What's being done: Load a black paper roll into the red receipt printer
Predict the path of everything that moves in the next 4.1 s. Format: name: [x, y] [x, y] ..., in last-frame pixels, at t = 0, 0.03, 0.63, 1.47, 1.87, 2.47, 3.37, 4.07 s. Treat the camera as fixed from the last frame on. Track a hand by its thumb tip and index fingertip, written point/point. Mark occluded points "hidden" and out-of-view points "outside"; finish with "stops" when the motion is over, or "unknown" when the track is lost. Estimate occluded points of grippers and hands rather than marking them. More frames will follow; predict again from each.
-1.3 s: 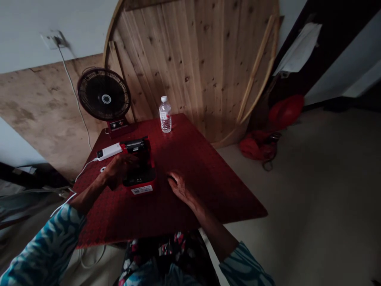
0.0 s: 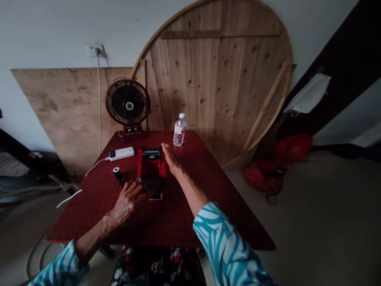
black paper roll: [152, 170] [151, 169] hidden hidden hidden [152, 171] hidden [177, 176]
left hand: [145, 195]/[158, 192] [145, 195]/[157, 192] [138, 171]/[139, 165] [139, 177]/[143, 167] [140, 180]/[141, 167] [138, 180]/[139, 166] unknown
right hand: [163, 143]/[160, 146] [163, 142]/[159, 146] [165, 170]/[165, 163] [170, 173]/[164, 170] [169, 177]/[164, 173] [169, 177]/[164, 173] [169, 177]/[165, 172] [177, 183]/[177, 176]

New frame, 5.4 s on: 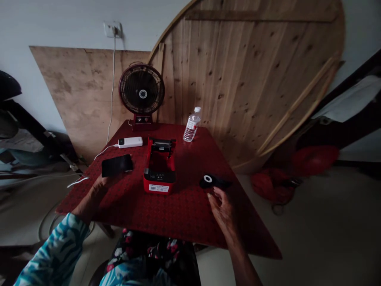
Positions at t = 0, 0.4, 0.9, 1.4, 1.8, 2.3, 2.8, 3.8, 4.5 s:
black paper roll: [113, 167] [140, 164] [149, 164] [157, 164] [162, 165] hidden hidden [163, 160] [159, 160]
left hand: [122, 159]/[132, 160] [140, 161]/[149, 156] [156, 163]/[166, 160] [158, 165]/[163, 166] [157, 170]/[159, 170] [160, 169]/[158, 172] [159, 168]/[161, 173] [159, 167]/[165, 168] [157, 184]/[166, 183]
right hand: [209, 194]/[211, 188] [210, 194]/[210, 189] [210, 193]/[207, 190] [210, 194]/[206, 190] [209, 194]/[206, 191] [209, 194]/[206, 191] [209, 194]/[206, 191] [210, 195]/[207, 193] [182, 141]/[177, 141]

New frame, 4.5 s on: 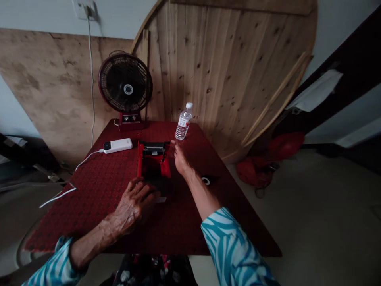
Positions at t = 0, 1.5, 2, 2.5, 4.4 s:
red and black receipt printer: [154, 172] [149, 176] [151, 176] [150, 191] [151, 193]
black paper roll: [153, 169] hidden hidden hidden [151, 192]
left hand: [153, 199]/[163, 195] [144, 168]/[145, 160] [142, 167]/[141, 158] [141, 179]/[139, 167] [133, 195]/[135, 176]
right hand: [175, 142]/[169, 142] [168, 166]/[163, 157] [167, 167]/[164, 159] [170, 180]/[166, 170] unknown

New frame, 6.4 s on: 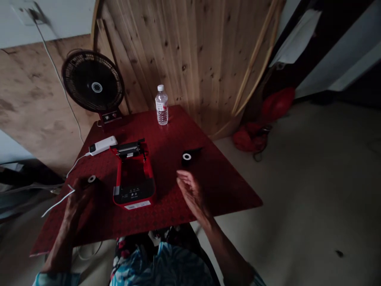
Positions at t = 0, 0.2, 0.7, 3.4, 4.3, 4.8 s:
black paper roll: [186, 160] [186, 159] [186, 160] hidden [133, 173] hidden
left hand: [95, 183]/[92, 178] [93, 185]/[90, 176] [89, 204]/[81, 191] unknown
right hand: [176, 177]/[176, 171] [189, 166]/[193, 157] [188, 158]/[189, 153] [175, 179]/[170, 176] [169, 172]/[164, 168] [147, 147]/[139, 155]

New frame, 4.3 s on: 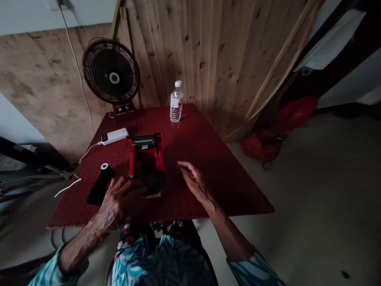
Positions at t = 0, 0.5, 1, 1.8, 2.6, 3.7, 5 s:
black paper roll: [146, 164] hidden hidden hidden [148, 165] hidden [202, 166]
left hand: [142, 194]/[149, 190] [142, 199]/[150, 189] [130, 165]/[128, 156] [132, 176]/[133, 160] [132, 176]/[132, 160] [149, 162]/[153, 161] [99, 168]/[102, 159]
right hand: [182, 168]/[177, 163] [163, 140]/[153, 148] [162, 161]/[159, 152] [171, 164]/[167, 158] [173, 163]/[167, 160] [172, 164]/[167, 161] [194, 166]/[197, 162]

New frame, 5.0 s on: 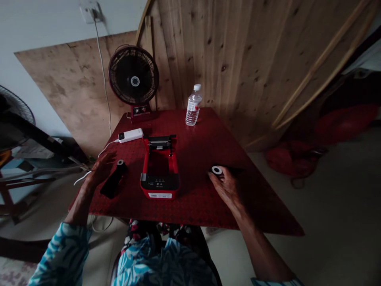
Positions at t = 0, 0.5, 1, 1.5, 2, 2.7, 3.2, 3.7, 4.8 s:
black paper roll: [121, 166] [117, 166] [156, 175] [157, 167] [162, 164] [161, 166] [162, 165] [161, 165] hidden
left hand: [114, 163]/[117, 155] [117, 168]/[118, 161] [147, 183]/[149, 171] [151, 169]/[158, 160] [155, 166]/[162, 162] [158, 170]/[160, 165] [157, 178]/[160, 181] [153, 194]/[162, 191] [146, 164]/[147, 152]
right hand: [208, 172]/[211, 168] [212, 177]/[215, 170] [165, 178]/[161, 169] [160, 168]/[158, 162] [193, 170]/[188, 166] [192, 175]/[188, 171] [186, 171]/[181, 167] unknown

